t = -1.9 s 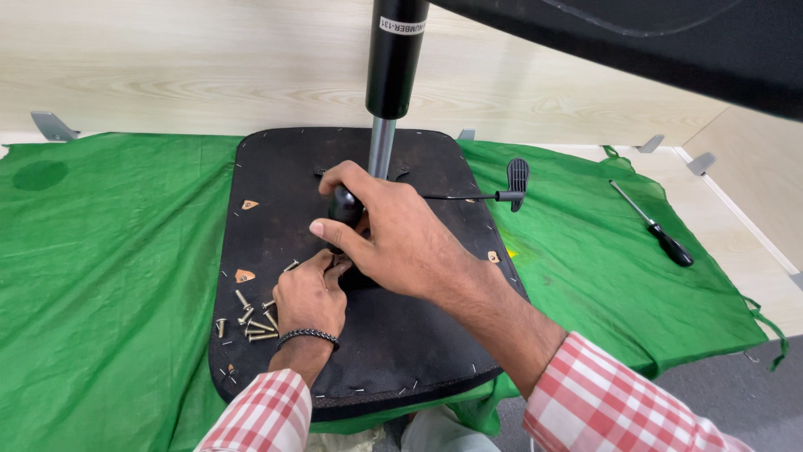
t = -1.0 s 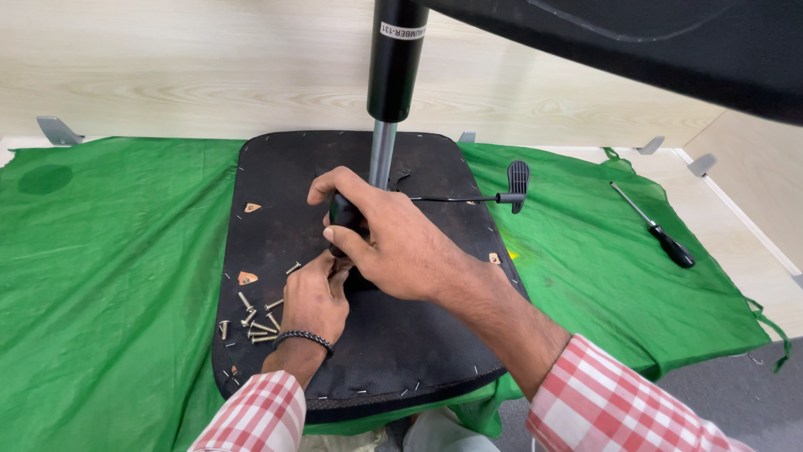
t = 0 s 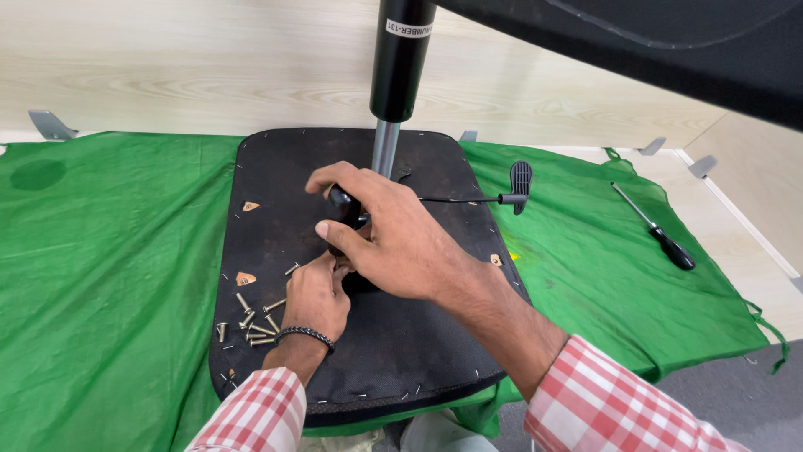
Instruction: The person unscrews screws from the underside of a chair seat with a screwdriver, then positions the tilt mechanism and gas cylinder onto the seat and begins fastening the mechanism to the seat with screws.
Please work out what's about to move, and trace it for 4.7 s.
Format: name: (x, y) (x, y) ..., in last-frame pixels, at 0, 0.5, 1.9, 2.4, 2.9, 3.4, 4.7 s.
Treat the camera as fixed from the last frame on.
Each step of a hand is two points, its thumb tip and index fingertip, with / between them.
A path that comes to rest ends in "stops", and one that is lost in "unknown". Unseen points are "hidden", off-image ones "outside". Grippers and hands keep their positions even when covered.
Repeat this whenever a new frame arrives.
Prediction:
right hand: (327, 229)/(316, 191) (324, 229)/(333, 199) (329, 234)/(307, 187) (330, 228)/(304, 181) (335, 231)/(312, 180) (324, 227)/(318, 183) (334, 235)/(307, 185)

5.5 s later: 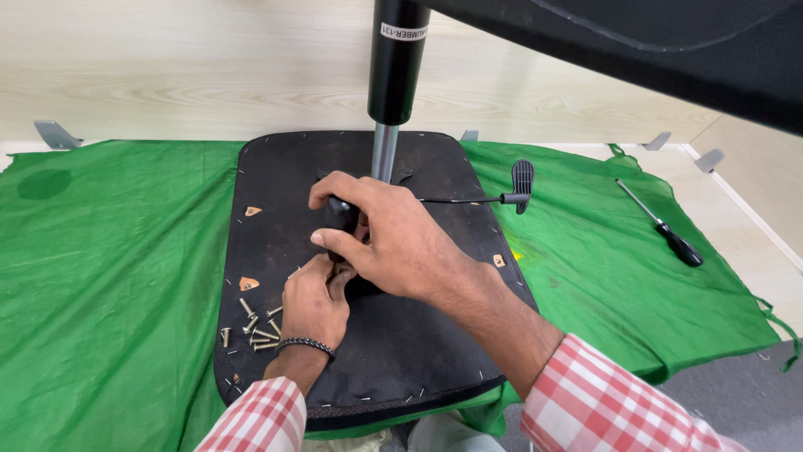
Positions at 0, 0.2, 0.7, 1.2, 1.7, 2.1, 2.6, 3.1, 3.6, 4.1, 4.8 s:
right hand: (322, 239)/(322, 209) (314, 236)/(318, 205) (317, 236)/(319, 212) (323, 239)/(310, 212) (319, 240)/(299, 205) (321, 232)/(308, 196) (320, 229)/(324, 197) (314, 240)/(325, 210) (315, 241)/(321, 210) (324, 245)/(294, 201) (318, 243)/(303, 209)

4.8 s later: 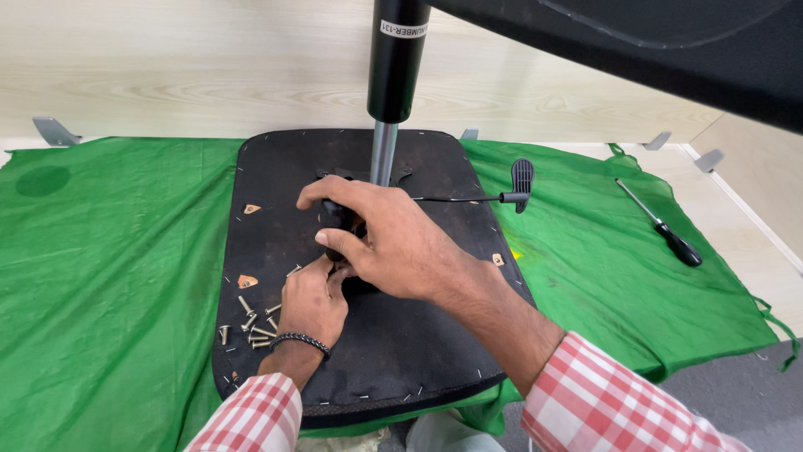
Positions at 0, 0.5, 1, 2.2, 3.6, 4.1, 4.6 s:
black-handled screwdriver: (338, 222) (337, 221) (345, 220) (350, 213) (354, 228) (354, 256) (354, 235)
left hand: (345, 267)/(343, 268) (344, 268)/(345, 266) (347, 271)/(347, 269) (346, 273)/(339, 268) (340, 284)/(342, 273) (347, 280)/(340, 277) (340, 281)/(339, 276)
right hand: (320, 237)/(305, 203) (339, 241)/(306, 196) (322, 234)/(331, 204) (326, 230)/(349, 195) (354, 249)/(360, 212) (343, 235)/(379, 216) (354, 255)/(358, 206)

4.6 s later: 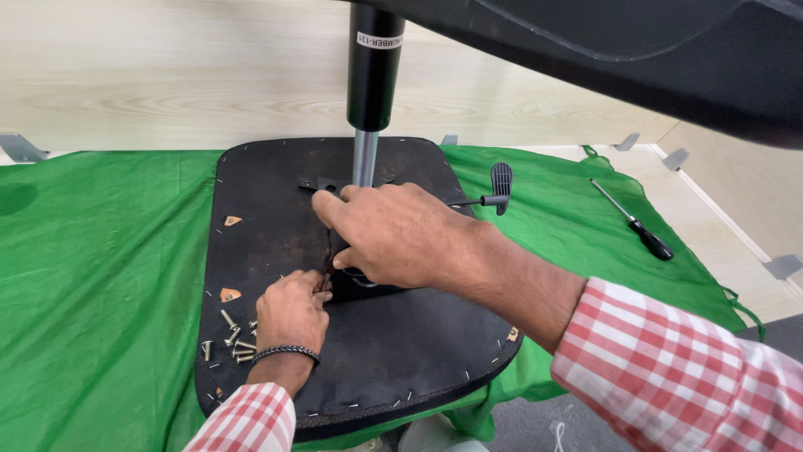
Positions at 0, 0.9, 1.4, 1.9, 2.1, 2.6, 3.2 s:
black-handled screwdriver: (335, 245) (336, 257) (336, 263) (336, 257) (337, 250) (332, 284) (385, 237)
left hand: (324, 290)/(323, 286) (327, 291)/(322, 287) (328, 291)/(324, 289) (330, 288)/(326, 285) (330, 288)/(324, 287) (322, 297)/(324, 278) (257, 302)/(244, 261)
right hand: (336, 265)/(339, 216) (318, 239)/(354, 229) (344, 274)/(351, 239) (344, 269)/(368, 245) (344, 260)/(369, 244) (334, 268)/(363, 245) (390, 222)/(407, 235)

